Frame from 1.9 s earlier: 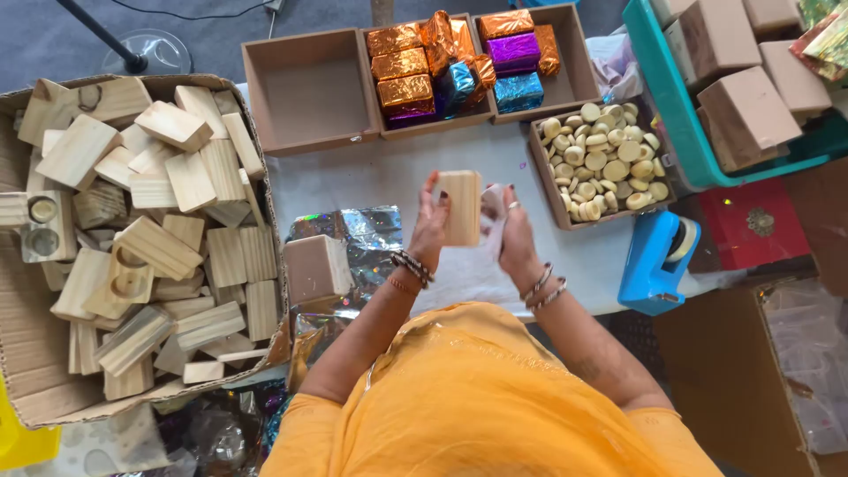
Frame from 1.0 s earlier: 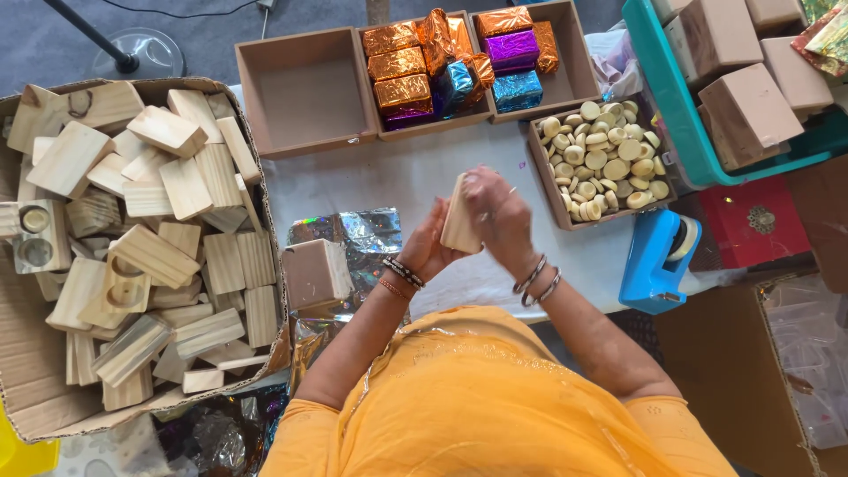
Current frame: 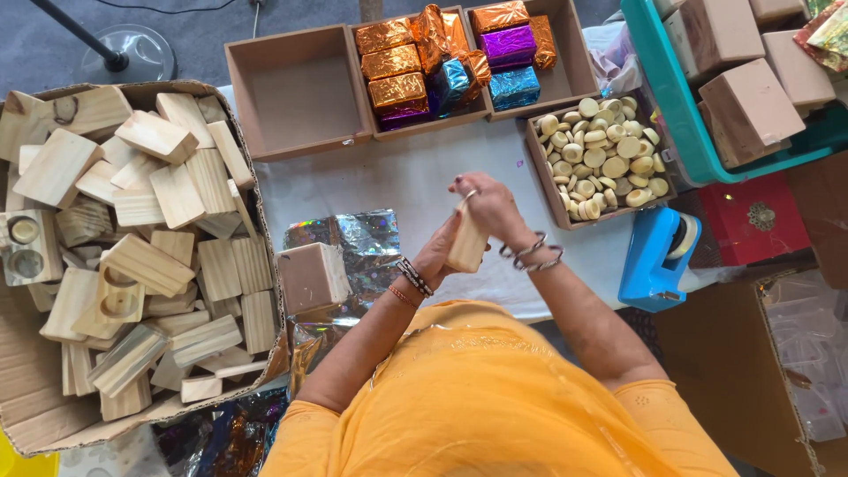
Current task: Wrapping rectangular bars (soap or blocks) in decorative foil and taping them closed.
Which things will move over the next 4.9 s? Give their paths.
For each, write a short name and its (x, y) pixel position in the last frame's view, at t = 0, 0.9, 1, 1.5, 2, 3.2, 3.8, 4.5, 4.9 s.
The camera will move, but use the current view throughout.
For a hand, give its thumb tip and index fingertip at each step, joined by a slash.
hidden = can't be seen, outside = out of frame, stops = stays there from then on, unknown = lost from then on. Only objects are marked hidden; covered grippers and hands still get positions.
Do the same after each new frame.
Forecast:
wooden block with swivel lid: (468, 236) (458, 240) (444, 232) (465, 244) (454, 222) (451, 218) (433, 221) (448, 223) (458, 249)
small pale sandpaper piece: hidden (476, 202) (470, 214) (477, 206) (496, 207) hidden (465, 227) hidden hidden
left hand: (456, 215)/(478, 221) (447, 219)/(457, 203) (432, 214)/(440, 200) (456, 224)/(463, 207) (442, 225)/(420, 205) (437, 212)/(457, 201) (418, 211)/(397, 201) (421, 224)/(451, 214) (438, 229)/(466, 236)
right hand: (461, 185)/(458, 181) (487, 188)/(461, 199) (494, 208)/(474, 209) (480, 192)/(462, 201) (478, 199)/(474, 197) (425, 248)/(412, 229) (448, 220)/(443, 210) (420, 267)/(403, 242) (463, 193)/(455, 182)

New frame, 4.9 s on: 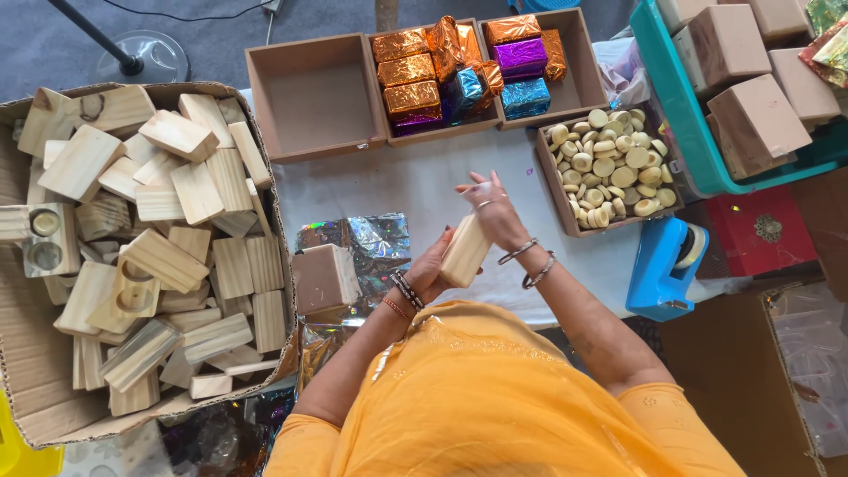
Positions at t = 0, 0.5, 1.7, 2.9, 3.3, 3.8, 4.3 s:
wooden block with swivel lid: (466, 249) (463, 248) (473, 236) (458, 250) (445, 235) (445, 242) (461, 234)
small pale sandpaper piece: hidden hidden (505, 193) (549, 238) stops
left hand: (447, 229)/(474, 237) (458, 217)/(471, 211) (471, 243)/(448, 213) (448, 247)/(458, 237) (440, 240)/(435, 219) (432, 232)/(445, 232) (437, 250)/(433, 238)
right hand: (473, 194)/(465, 183) (461, 210)/(459, 186) (488, 190)/(483, 195) (489, 261)/(482, 220) (450, 265)/(470, 242) (449, 271)/(465, 254) (481, 246)/(499, 233)

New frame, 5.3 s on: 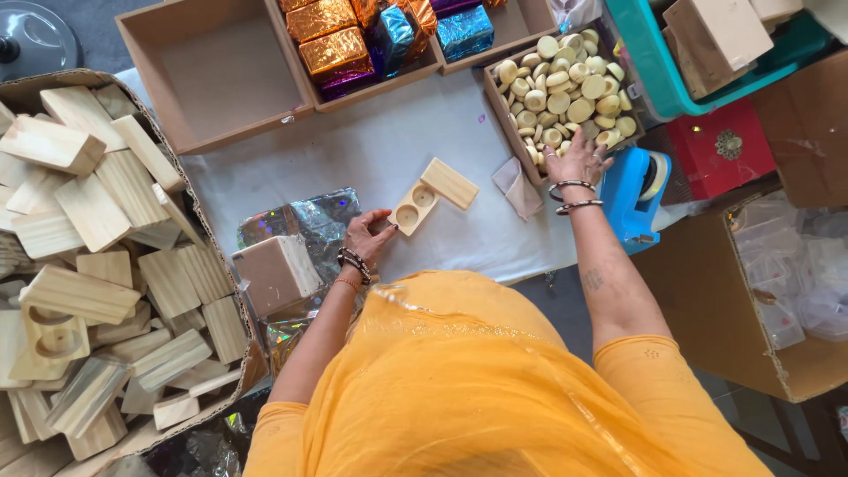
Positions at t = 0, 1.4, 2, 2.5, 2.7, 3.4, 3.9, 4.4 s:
small round wooden cap: hidden (583, 121) (421, 191) stops
small round wooden cap: hidden hidden hidden hidden hidden (553, 134) (407, 212) (401, 216)
right hand: (543, 150)/(582, 122) (582, 114)/(587, 113) (444, 186)/(450, 180) (444, 193)/(440, 186) (430, 206)/(429, 202) (549, 141)/(556, 126) (412, 223)/(407, 204) (413, 223)/(403, 213)

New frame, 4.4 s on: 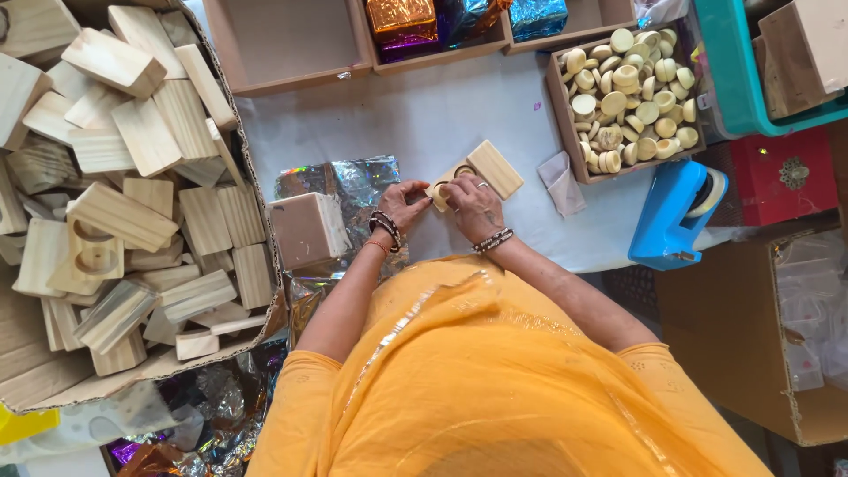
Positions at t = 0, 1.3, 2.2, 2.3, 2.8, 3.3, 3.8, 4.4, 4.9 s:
wooden block with swivel lid: (464, 179) (455, 186) (464, 172) (464, 173) (461, 169) (464, 157) (453, 150) stops
left hand: (429, 200)/(427, 187) (453, 217)/(427, 178) (446, 185)/(453, 157) (446, 185)/(455, 157) (442, 188)/(432, 144) (411, 196)/(409, 181) (415, 192)/(411, 180) (422, 217)/(423, 195) (422, 247)/(401, 223)
right hand: (452, 202)/(444, 190) (457, 210)/(460, 211) (476, 186)/(479, 158) (476, 186)/(480, 159) (476, 181)/(479, 156) (474, 158)/(476, 130) (499, 213)/(514, 182) (506, 213)/(513, 182) (511, 208)/(508, 176)

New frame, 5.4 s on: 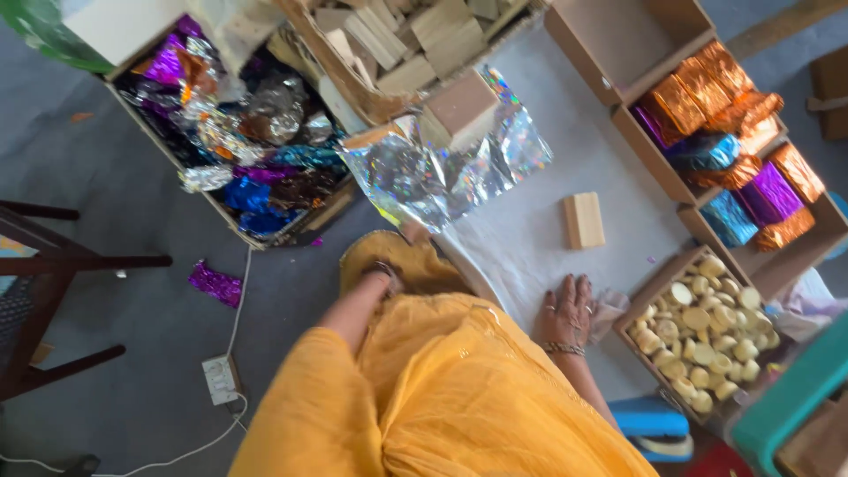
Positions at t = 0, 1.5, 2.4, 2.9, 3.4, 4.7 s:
left hand: (394, 263)/(378, 242) (388, 315)/(389, 301) (373, 282)/(378, 269) (353, 225)/(352, 207) (280, 169)/(258, 135) (252, 130)/(229, 121)

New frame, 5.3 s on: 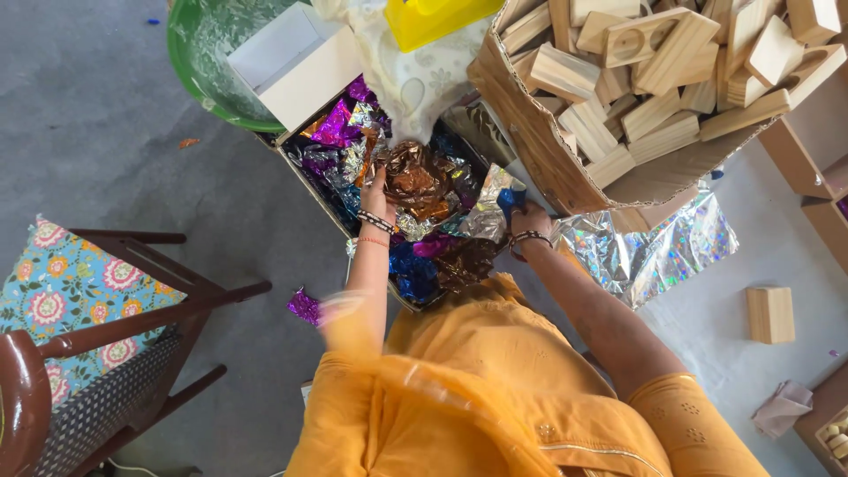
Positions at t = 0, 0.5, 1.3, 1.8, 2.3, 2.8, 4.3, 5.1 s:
gold and silver foil sheet: (490, 205) hidden hidden hidden (457, 168) (477, 193) (723, 446) (734, 438)
blue foil piece: (511, 200) (456, 167) (484, 187) (486, 174) (447, 192) hidden hidden hidden
crumpled copper-brown foil: (419, 180) (427, 175) (429, 180) (454, 173) (406, 187) hidden hidden hidden
left hand: (382, 167)/(386, 161) (417, 172)/(420, 164) (414, 181)/(407, 168) (436, 193)/(434, 175) (448, 204)/(438, 176) (422, 212)/(428, 191) outside (591, 333)/(598, 320)
right hand: (512, 205)/(515, 204) (451, 210)/(467, 170) (486, 194)/(492, 189) (455, 211)/(495, 179) (461, 189)/(468, 181) (492, 207)/(487, 211) (742, 469)/(730, 455) (748, 458)/(735, 451)

